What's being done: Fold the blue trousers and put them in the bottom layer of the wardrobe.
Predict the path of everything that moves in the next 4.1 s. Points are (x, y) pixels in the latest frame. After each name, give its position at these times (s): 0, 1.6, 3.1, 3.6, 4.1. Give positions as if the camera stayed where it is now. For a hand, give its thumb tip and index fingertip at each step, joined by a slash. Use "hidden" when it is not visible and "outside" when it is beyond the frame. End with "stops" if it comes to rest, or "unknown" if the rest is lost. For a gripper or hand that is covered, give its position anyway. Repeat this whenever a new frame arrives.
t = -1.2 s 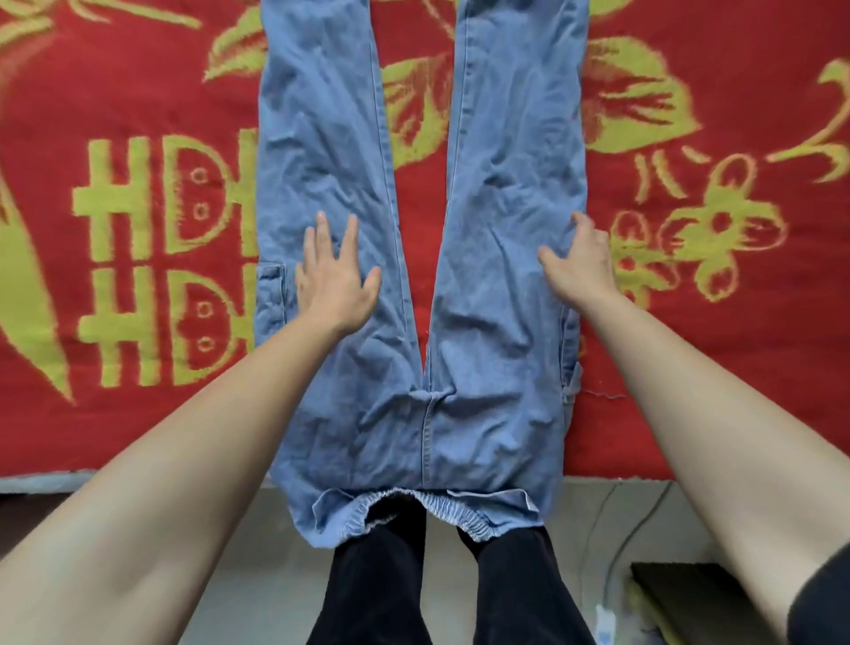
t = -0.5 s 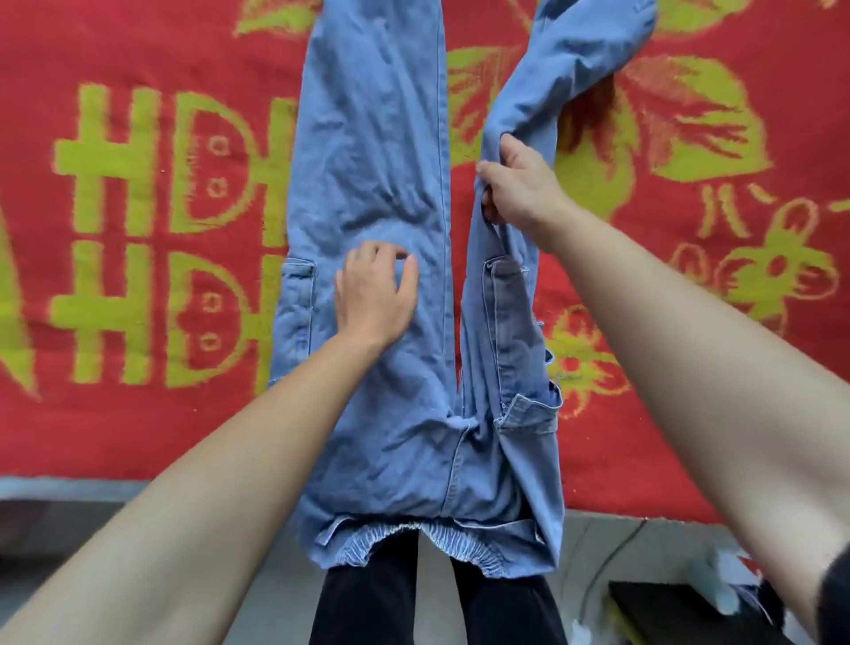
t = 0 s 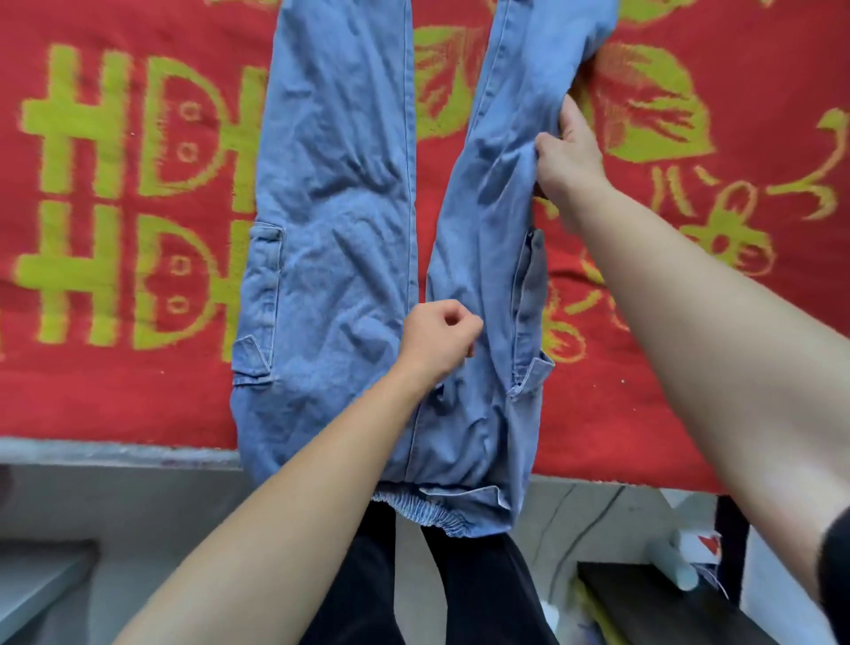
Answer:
blue denim trousers: (405, 266) (337, 257) (353, 120) (379, 121) (376, 127)
left hand: (471, 324)/(474, 337) (282, 167)/(226, 139) outside outside outside
right hand: (544, 155)/(536, 108) (396, 79)/(401, 94) unknown

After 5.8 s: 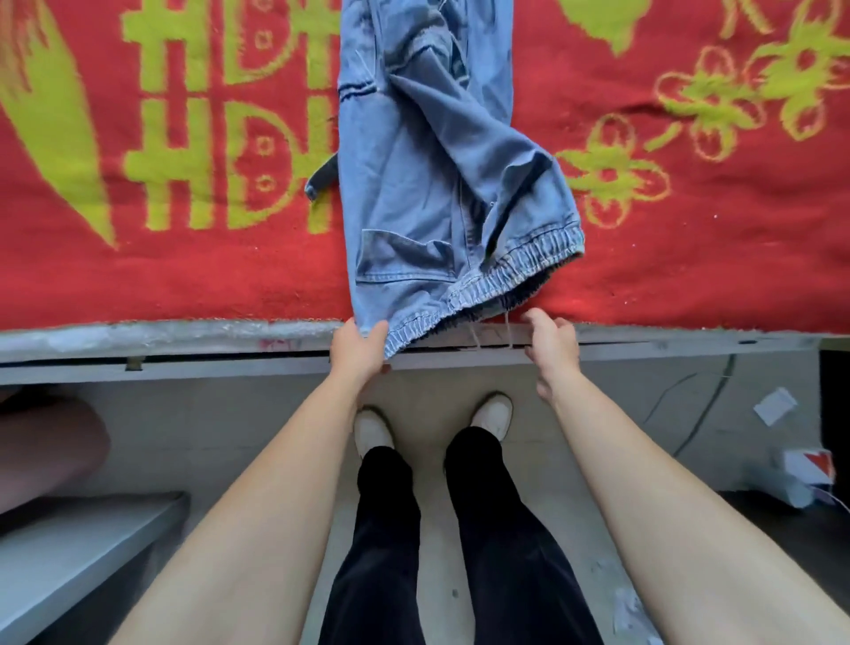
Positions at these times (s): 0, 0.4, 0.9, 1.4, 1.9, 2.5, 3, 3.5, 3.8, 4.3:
blue denim trousers: (428, 120) (424, 105) (418, 122) (420, 132) (424, 132) (422, 136) (429, 137) (429, 151) (434, 152) (443, 114)
left hand: (384, 323)/(382, 323) (376, 312)/(365, 321) (346, 336)/(352, 337) (354, 248)/(354, 275) (384, 274)/(388, 284) (373, 317)/(328, 292) (381, 364)/(382, 354) (392, 280)/(364, 307) (404, 275)/(400, 298) (407, 346)/(401, 357)
right hand: (525, 312)/(542, 321) (504, 249)/(524, 263) (411, 350)/(410, 326) (405, 367)/(397, 343) (412, 349)/(430, 357) (456, 352)/(474, 330) (511, 373)/(508, 364) (475, 288)/(494, 314) (527, 294)/(511, 308) (531, 339)/(534, 320)

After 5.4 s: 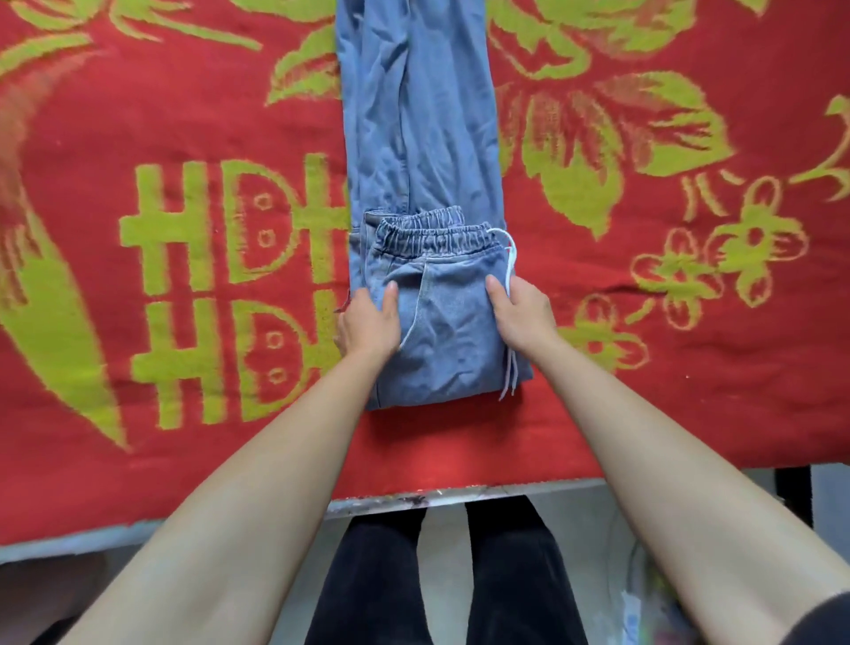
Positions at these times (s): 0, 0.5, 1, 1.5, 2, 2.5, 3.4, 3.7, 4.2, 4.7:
blue denim trousers: (432, 239) (429, 224) (431, 230) (430, 233) (431, 242) (431, 242) (449, 287) (482, 376) (449, 299) (444, 301)
left hand: (389, 280)/(368, 294) (378, 246)/(376, 271) (394, 266)/(375, 271) (395, 257)/(376, 291) (435, 294)/(430, 261) (432, 317)/(417, 269) (404, 417)/(420, 410) (408, 441)/(425, 434) (405, 337)/(375, 297) (426, 363)/(380, 340)
right hand: (492, 278)/(497, 301) (483, 240)/(501, 253) (484, 256)/(486, 276) (465, 254)/(478, 295) (480, 305)/(487, 266) (459, 324)/(467, 272) (540, 408)/(532, 402) (590, 418)/(593, 419) (507, 337)/(518, 294) (491, 347)/(514, 304)

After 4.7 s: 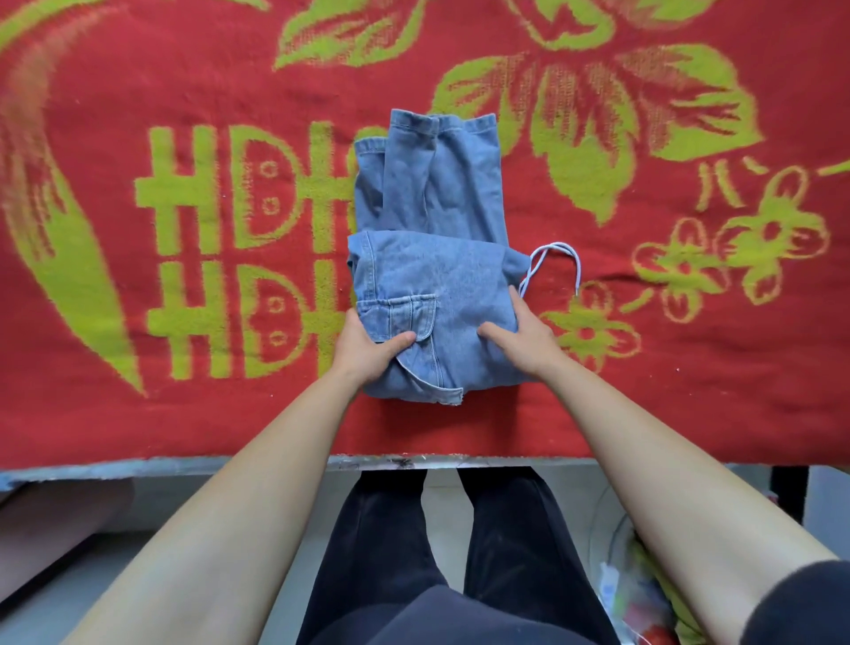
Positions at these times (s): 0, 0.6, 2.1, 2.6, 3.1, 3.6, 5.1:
blue denim trousers: (436, 279) (433, 282) (434, 281) (444, 165) (431, 140) (431, 140) (431, 265)
left hand: (413, 338)/(373, 312) (417, 349)/(403, 286) (395, 377)/(415, 334) (372, 125)/(357, 114) (392, 155)/(375, 118) (396, 151)/(357, 108) (404, 264)/(381, 277)
right hand: (477, 327)/(508, 286) (482, 337)/(487, 284) (495, 363)/(469, 318) (514, 113)/(528, 77) (462, 170)/(477, 119) (479, 168)/(516, 124) (475, 310)/(454, 267)

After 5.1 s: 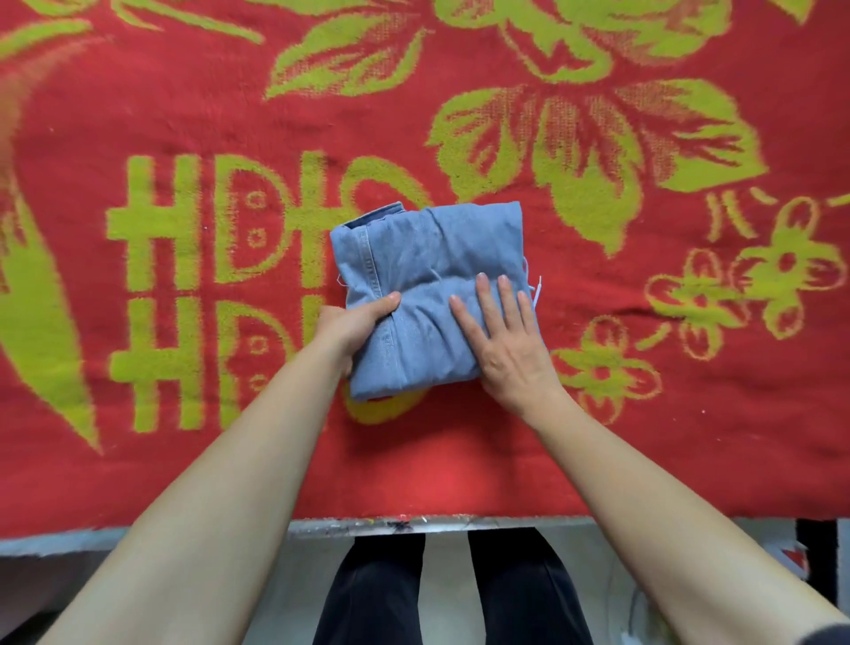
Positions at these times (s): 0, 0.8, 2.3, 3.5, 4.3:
blue denim trousers: (432, 299) (433, 301) hidden outside outside
left hand: (402, 298)/(376, 313) (380, 383)/(391, 278) outside outside outside
right hand: (481, 348)/(458, 301) (497, 330)/(465, 270) unknown

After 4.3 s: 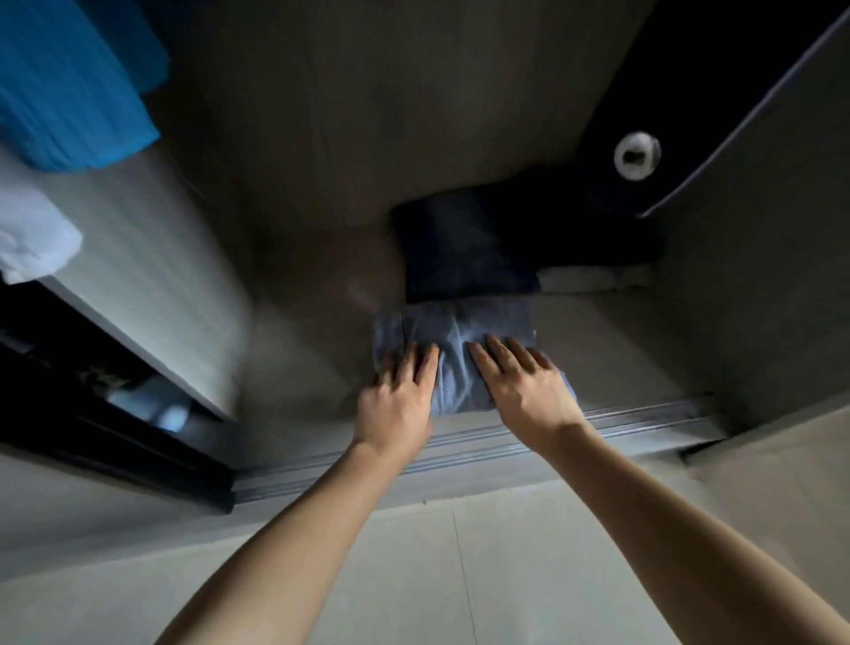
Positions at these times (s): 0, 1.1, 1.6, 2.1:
blue denim trousers: (458, 355) (487, 335) (481, 218) (476, 215)
left hand: (411, 412)/(424, 354) (456, 344)/(425, 338) (453, 220)/(426, 218) (448, 240)/(442, 219)
right hand: (503, 383)/(488, 356) (529, 342)/(542, 322) (520, 217)/(546, 192) (501, 243)/(501, 220)

